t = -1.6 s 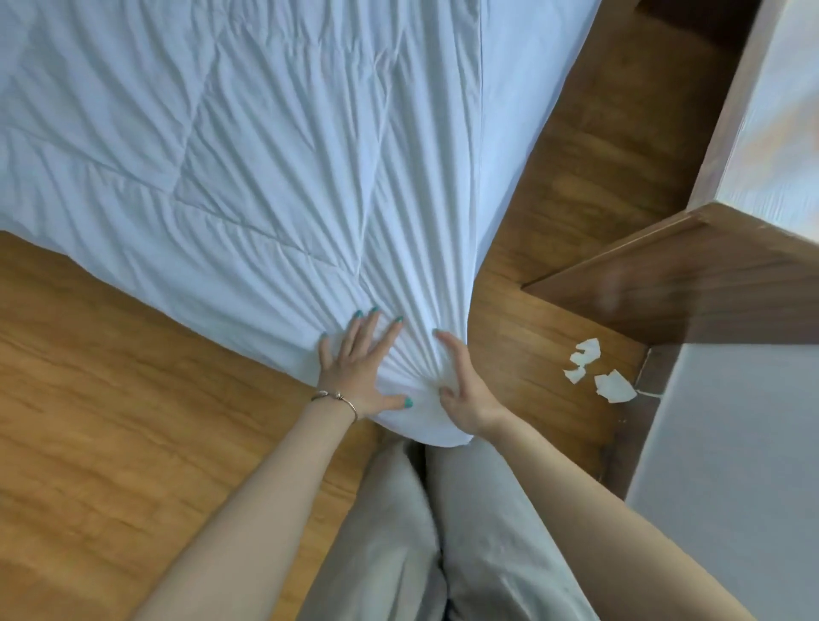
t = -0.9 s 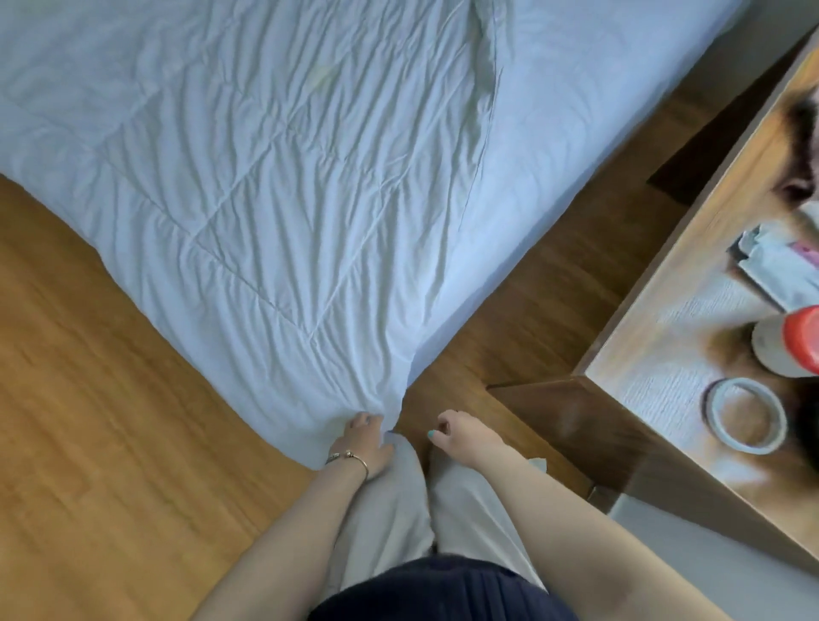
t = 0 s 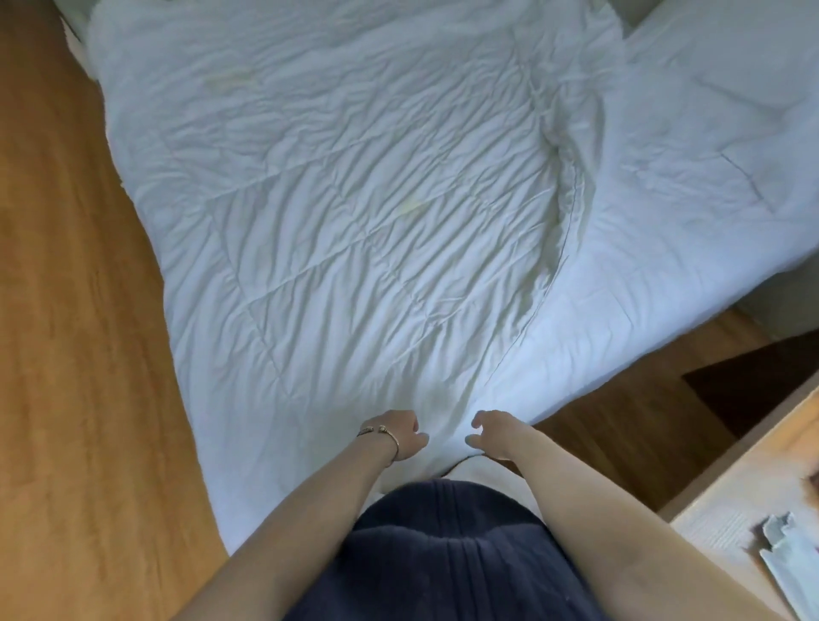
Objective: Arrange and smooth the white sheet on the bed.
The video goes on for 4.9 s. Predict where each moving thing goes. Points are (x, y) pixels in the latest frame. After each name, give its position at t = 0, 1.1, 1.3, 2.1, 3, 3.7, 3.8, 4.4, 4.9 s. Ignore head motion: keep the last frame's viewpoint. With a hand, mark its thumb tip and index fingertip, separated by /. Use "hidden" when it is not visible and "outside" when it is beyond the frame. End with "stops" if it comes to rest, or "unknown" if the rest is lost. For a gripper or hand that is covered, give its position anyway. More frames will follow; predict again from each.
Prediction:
white quilted duvet: (352, 205) (415, 227) (428, 242) (490, 177) (538, 189) (617, 154) (597, 153) (558, 183) (636, 152)
left hand: (424, 431)/(413, 429) (478, 363)/(466, 360) (491, 373)/(486, 383) (616, 266)/(581, 261) (656, 252)/(623, 250) (726, 220)/(676, 232) (719, 197)/(669, 205) (676, 172)/(645, 172) (760, 206)/(730, 189)
right hand: (468, 433)/(475, 420) (512, 319)/(487, 325) (530, 326)/(507, 332) (602, 234)/(574, 237) (652, 223)/(629, 226) (717, 208)/(679, 207) (693, 183)/(665, 187) (640, 159)/(604, 173) (762, 183)/(713, 181)

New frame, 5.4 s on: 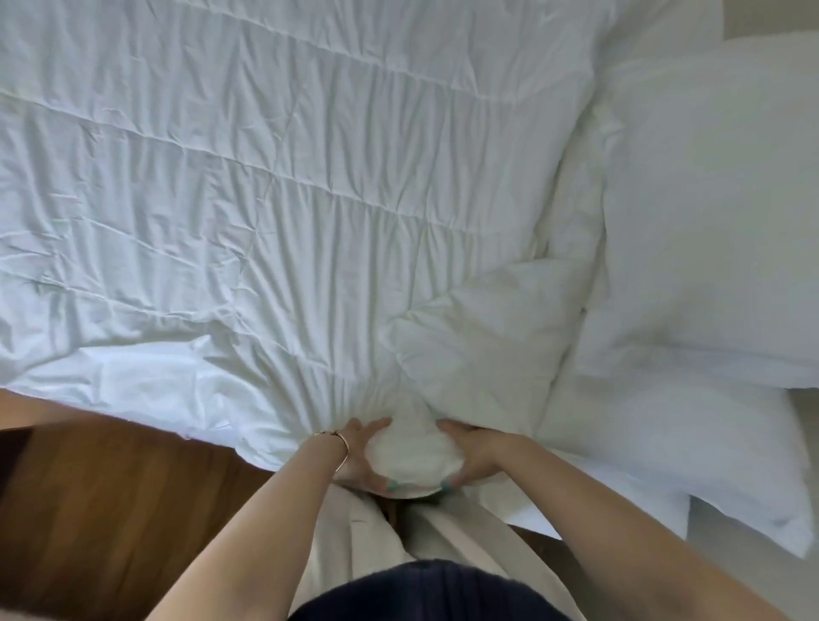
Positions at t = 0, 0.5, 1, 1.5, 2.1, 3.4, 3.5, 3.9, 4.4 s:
white quilted duvet: (282, 205) (319, 128) (300, 76) (387, 27) (620, 36) (557, 156) (532, 166) (499, 214) (360, 196)
left hand: (393, 487)/(391, 416) (488, 331)/(450, 272) (500, 379)/(513, 335) (756, 155)/(681, 134) outside (654, 393)/(717, 339) (596, 417)/(653, 369) (660, 531)/(737, 476) (690, 389)/(726, 377)
right hand: (445, 483)/(441, 416) (516, 271)/(576, 263) (548, 288)/(547, 220) (686, 315)/(692, 216) outside (707, 424)/(749, 425) (698, 442)/(766, 433) (707, 508)/outside (816, 378)/(807, 358)

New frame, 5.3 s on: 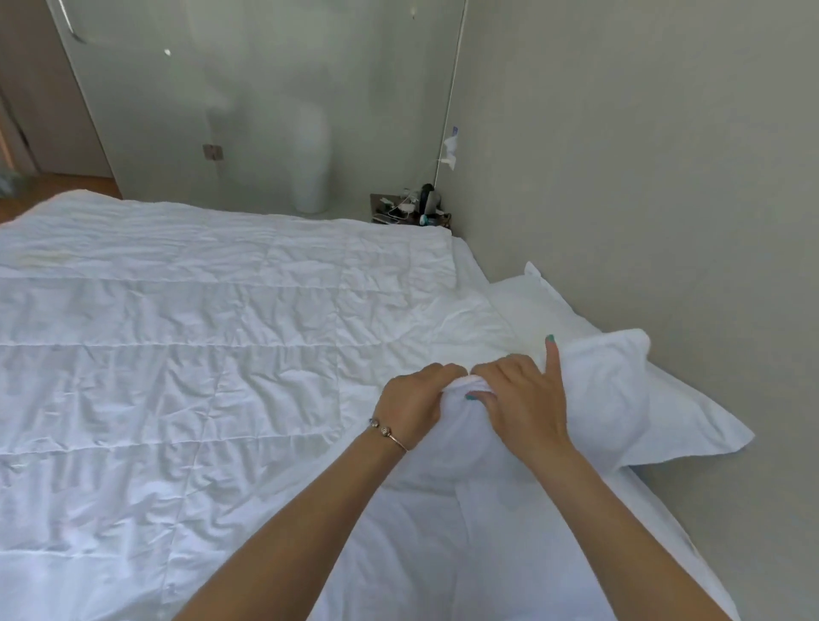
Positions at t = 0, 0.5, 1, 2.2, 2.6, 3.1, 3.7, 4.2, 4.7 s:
white quilted duvet: (218, 371) (182, 313) (204, 263) (316, 281) (325, 295) (347, 295) (343, 261) (376, 252) (382, 258)
left hand: (451, 389)/(462, 378) (230, 431)/(267, 383) (244, 267)/(239, 242) (355, 318)/(343, 308) (354, 324)/(344, 308) (354, 323)/(346, 311) (417, 302)/(419, 294) (462, 297)/(467, 284) (459, 294)/(458, 288)
right hand: (476, 393)/(479, 371) (465, 324)/(434, 303) (435, 261)/(416, 251) (388, 319)/(395, 313) (388, 325)/(396, 316) (387, 328)/(395, 316) (430, 316)/(451, 314) (510, 321)/(520, 333) (475, 306)/(487, 313)

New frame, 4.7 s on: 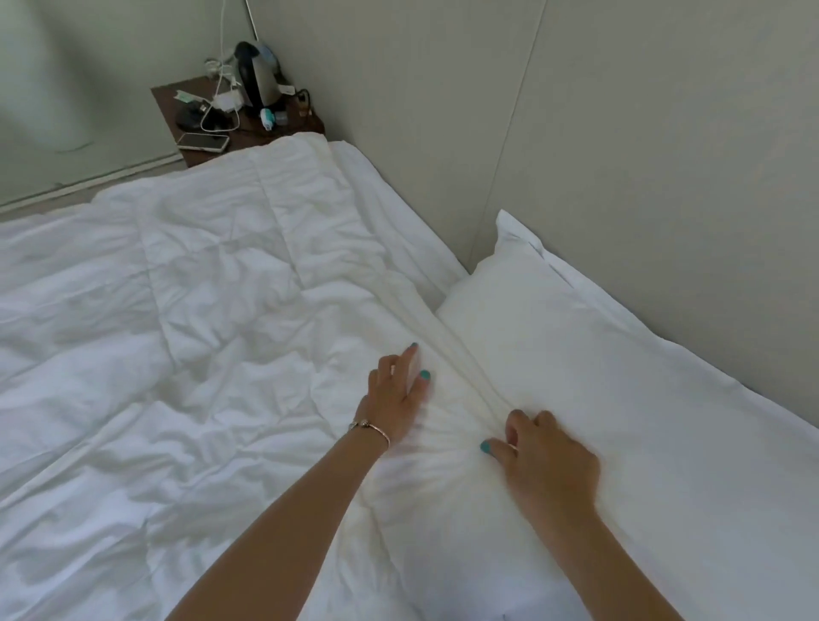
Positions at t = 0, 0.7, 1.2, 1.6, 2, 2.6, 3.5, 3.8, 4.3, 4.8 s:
white quilted duvet: (218, 371) (245, 330) (247, 356) (156, 430) outside outside outside (67, 415) outside outside
left hand: (425, 375)/(412, 344) (380, 270)/(393, 276) (419, 296)/(419, 278) (448, 456)/(428, 407) outside outside outside (82, 497)/(29, 462) (17, 570)/outside outside
right hand: (483, 430)/(513, 428) (513, 429)/(533, 439) (474, 462)/(515, 429) (484, 472)/(506, 425) outside/(287, 551) (1, 551)/(30, 529) (115, 415)/(123, 389) (168, 428)/(188, 363) (159, 436)/(174, 400) outside

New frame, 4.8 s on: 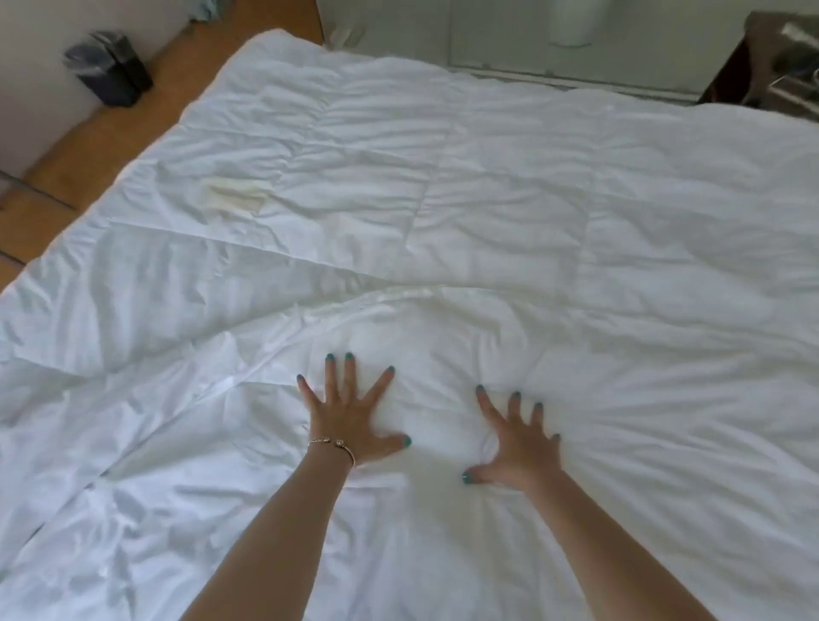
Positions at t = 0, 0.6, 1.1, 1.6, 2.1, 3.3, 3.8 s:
white quilted duvet: (422, 307) (420, 316) (392, 318) (367, 321) (226, 310) (316, 248) (292, 239)
left hand: (411, 431)/(386, 365) (404, 430)/(372, 361) (404, 432)/(373, 361) (396, 434)/(377, 361) (199, 414)/(180, 372) (269, 289)/(263, 253) (271, 289)/(264, 252)
right hand: (454, 468)/(489, 377) (452, 465)/(484, 373) (449, 464)/(485, 374) (452, 468)/(482, 375) (249, 360)/(277, 317) (283, 304)/(324, 257) (280, 303)/(326, 258)

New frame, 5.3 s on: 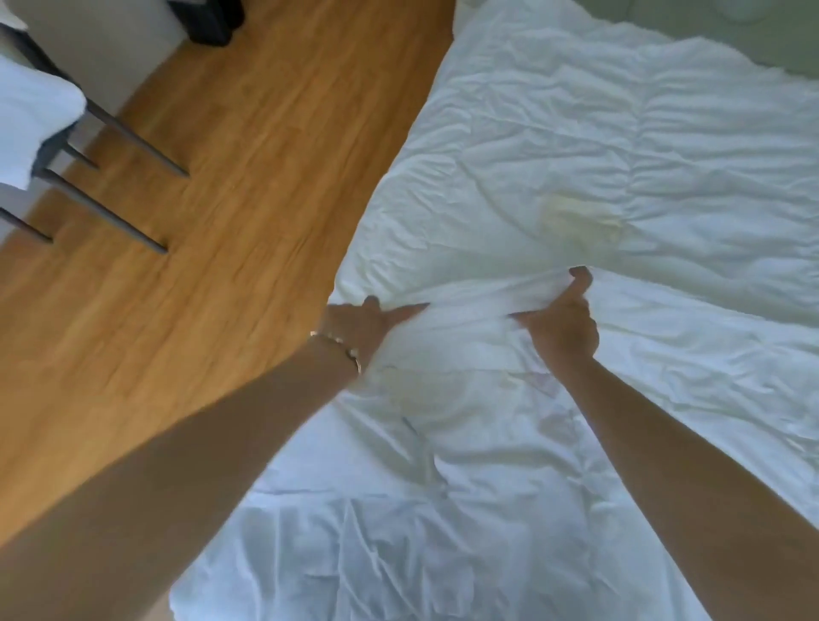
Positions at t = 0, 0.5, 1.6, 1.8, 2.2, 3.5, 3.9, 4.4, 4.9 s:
white quilted duvet: (589, 294) (594, 271) (628, 321) (640, 333) (595, 374) (748, 449) outside outside outside
left hand: (377, 348)/(427, 292) (483, 299)/(461, 256) (496, 414)/(480, 367) (501, 395)/(487, 351) outside/(381, 562) outside outside outside outside/(818, 494)
right hand: (517, 308)/(578, 273) (522, 328)/(563, 276) (525, 410)/(529, 376) (527, 400)/(530, 366) outside/(480, 611) outside outside outside outside

